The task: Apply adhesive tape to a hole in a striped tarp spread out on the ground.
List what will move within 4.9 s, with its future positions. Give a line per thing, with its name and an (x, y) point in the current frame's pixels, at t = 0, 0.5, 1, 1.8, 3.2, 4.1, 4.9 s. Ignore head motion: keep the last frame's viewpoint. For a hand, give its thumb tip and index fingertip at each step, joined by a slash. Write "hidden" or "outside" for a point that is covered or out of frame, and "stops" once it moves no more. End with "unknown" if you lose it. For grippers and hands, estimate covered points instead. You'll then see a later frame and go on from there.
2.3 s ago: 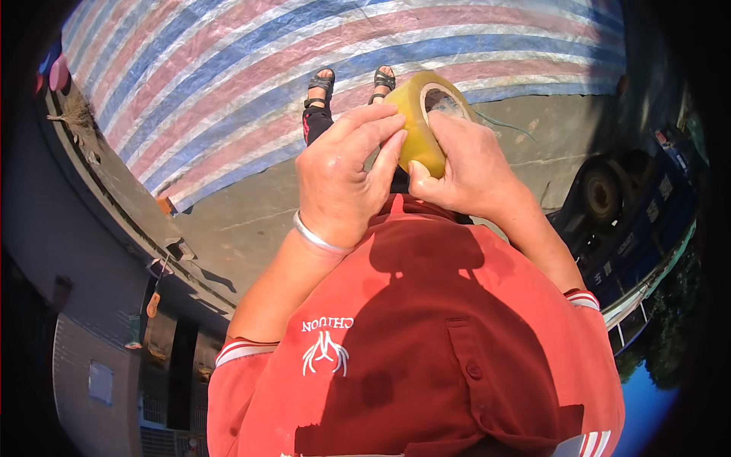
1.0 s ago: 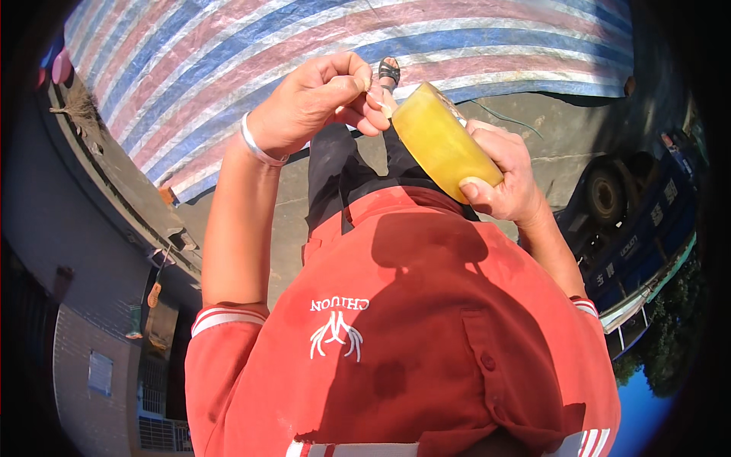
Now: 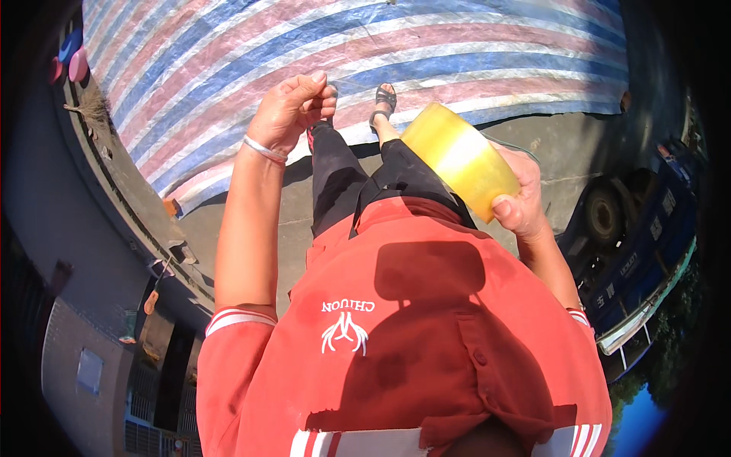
roll of clear yellowish packing tape: (459, 160) (541, 106) (556, 102) outside outside (432, 1) (435, 14)
left hand: (321, 73)/(323, 88) (356, 91)/(361, 95) (385, 72)/(392, 76) (363, 22)/(367, 25) outside/(370, 3) (365, 2)/(365, 5) (376, 6)/(375, 9)
right hand: (479, 209)/(468, 175) (591, 129)/(572, 132) (604, 123)/(584, 107) outside outside outside (438, 18)/(447, 23)

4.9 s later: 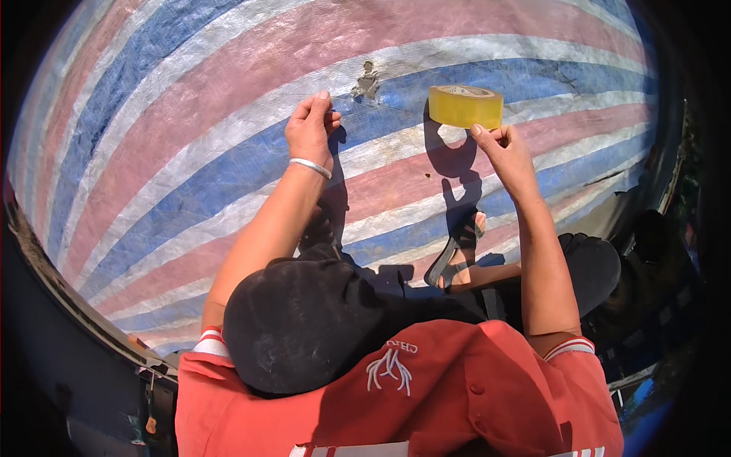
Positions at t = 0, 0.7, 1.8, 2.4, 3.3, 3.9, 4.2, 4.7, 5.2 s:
roll of clear yellowish packing tape: (465, 106) (455, 39) (593, 206) (605, 319) (615, 239) (523, 107) (471, 112) (470, 96) (458, 98)
left hand: (326, 92)/(327, 96) (330, 91)/(333, 94) (152, 328)/(139, 327) (149, 450)/(164, 456) outside/(270, 452) (306, 84)/(316, 85) (304, 100)/(303, 100) (320, 93)/(314, 96) (307, 98)/(288, 110)
right hand: (475, 126)/(485, 127) (475, 26)/(493, 6) (597, 246)/(640, 251) (636, 376)/(642, 399) (618, 249)/(653, 212) (529, 126)/(547, 95) (481, 132)/(491, 102) (479, 116)/(486, 85) (471, 115)/(474, 85)

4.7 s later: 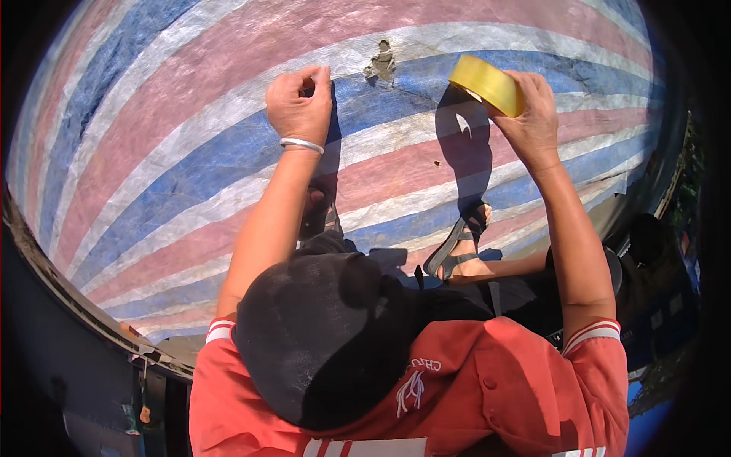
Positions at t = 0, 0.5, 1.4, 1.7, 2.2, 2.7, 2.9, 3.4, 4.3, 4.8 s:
left hand: (327, 71)/(320, 74) (312, 76)/(291, 88) (425, 49)/(429, 35) (449, 58)/(444, 53) (442, 58)/(439, 53) (427, 51)/(418, 45) (428, 48)/(418, 46) (424, 51)/(421, 51) (378, 67)/(363, 45) (338, 56)/(334, 40)
right hand: (494, 106)/(504, 75) (485, 104)/(491, 73) (482, 110)/(495, 82) (481, 111)/(495, 83) (470, 105)/(491, 85) (470, 103)/(491, 86) (469, 103)/(491, 85) (469, 104)/(491, 86) (470, 100)/(491, 83) (472, 97)/(492, 82)

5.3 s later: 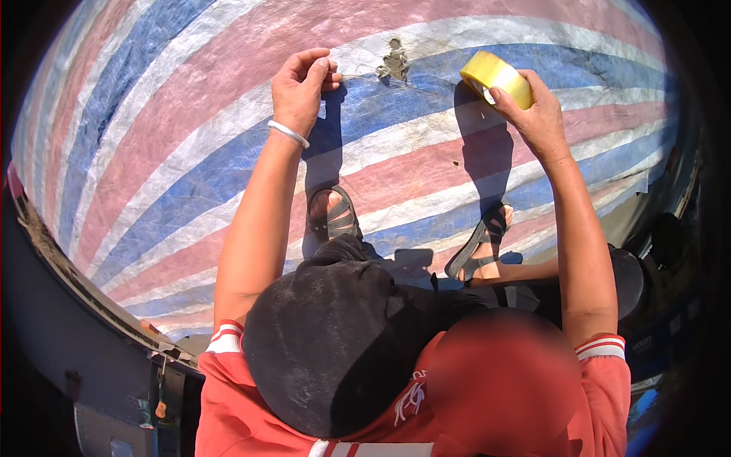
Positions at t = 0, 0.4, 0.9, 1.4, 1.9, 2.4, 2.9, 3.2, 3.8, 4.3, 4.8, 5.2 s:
roll of clear yellowish packing tape: (496, 80) (487, 81) (480, 71) (475, 74) (482, 72) (484, 71) (475, 75) (491, 79) (503, 85) (499, 87) (493, 123) (478, 130)
left hand: (326, 57)/(328, 52) (323, 70)/(324, 61) (312, 75)/(304, 72) (374, 109)/(359, 53) (375, 111)/(344, 49) (442, 97)/(432, 39) (449, 107)/(443, 45) (446, 106)/(443, 46) (429, 61)/(442, 35) (412, 55)/(415, 43) (421, 50)/(416, 46) (428, 52)/(422, 46)
right hand: (492, 91)/(509, 81) (475, 95)/(498, 77) (469, 82)/(496, 68) (464, 88)/(493, 74) (467, 83)/(497, 70) (474, 90)/(498, 73) (462, 91)/(496, 80) (475, 90)/(510, 89) (487, 85)/(515, 92) (489, 85)/(511, 90) (480, 88)/(494, 62) (434, 67)/(445, 50)

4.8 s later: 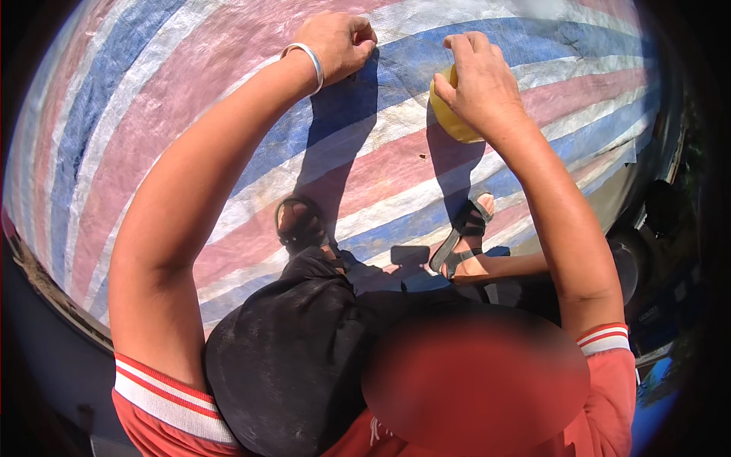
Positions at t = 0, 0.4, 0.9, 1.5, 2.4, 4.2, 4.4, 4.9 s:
roll of clear yellowish packing tape: (455, 109) (439, 119) (439, 119) (439, 119) (439, 119) (448, 111) (453, 131) (402, 209)
left hand: (369, 43)/(365, 39) (375, 44)/(370, 39) (381, 47)/(373, 41) (345, 48)/(363, 36) (377, 123)/(378, 57) (389, 56)/(376, 60) (378, 52)/(362, 58) (329, 27)/(326, 24)
right hand: (437, 74)/(449, 43) (384, 58)/(394, 38) (391, 49)/(394, 44) (399, 72)/(404, 66) (404, 68)/(407, 63) (455, 146)/(470, 133) (463, 144)/(483, 137) (414, 190)/(400, 203)

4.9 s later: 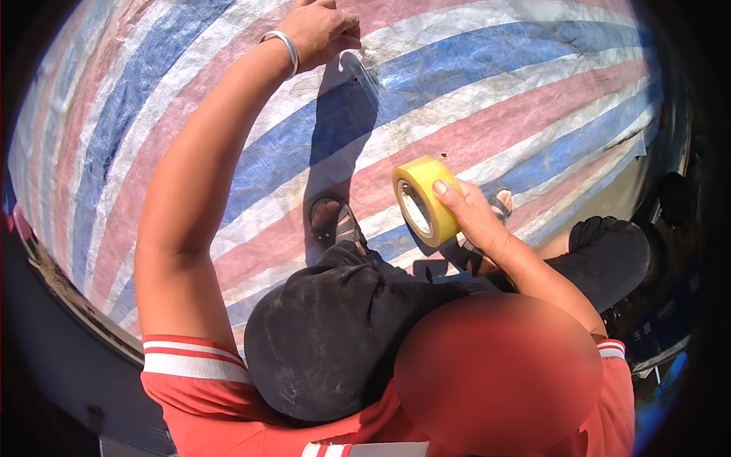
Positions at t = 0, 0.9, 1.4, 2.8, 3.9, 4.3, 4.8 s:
roll of clear yellowish packing tape: (427, 201) (612, 124) (657, 113) (573, 255) (550, 267) (543, 266) (569, 115)
left hand: (353, 41)/(350, 38) (219, 57)/(218, 65) (203, 100)/(188, 118) (92, 326)/(83, 340) (246, 221)/(201, 245) (361, 210)/(289, 217) (116, 286)/(129, 258)
right hand: (437, 182)/(425, 198) (547, 145)/(562, 138) (592, 113)/(605, 101) (608, 334)/(633, 327) (640, 342)/(636, 345) (634, 356)/(623, 361) (561, 133)/(556, 119)

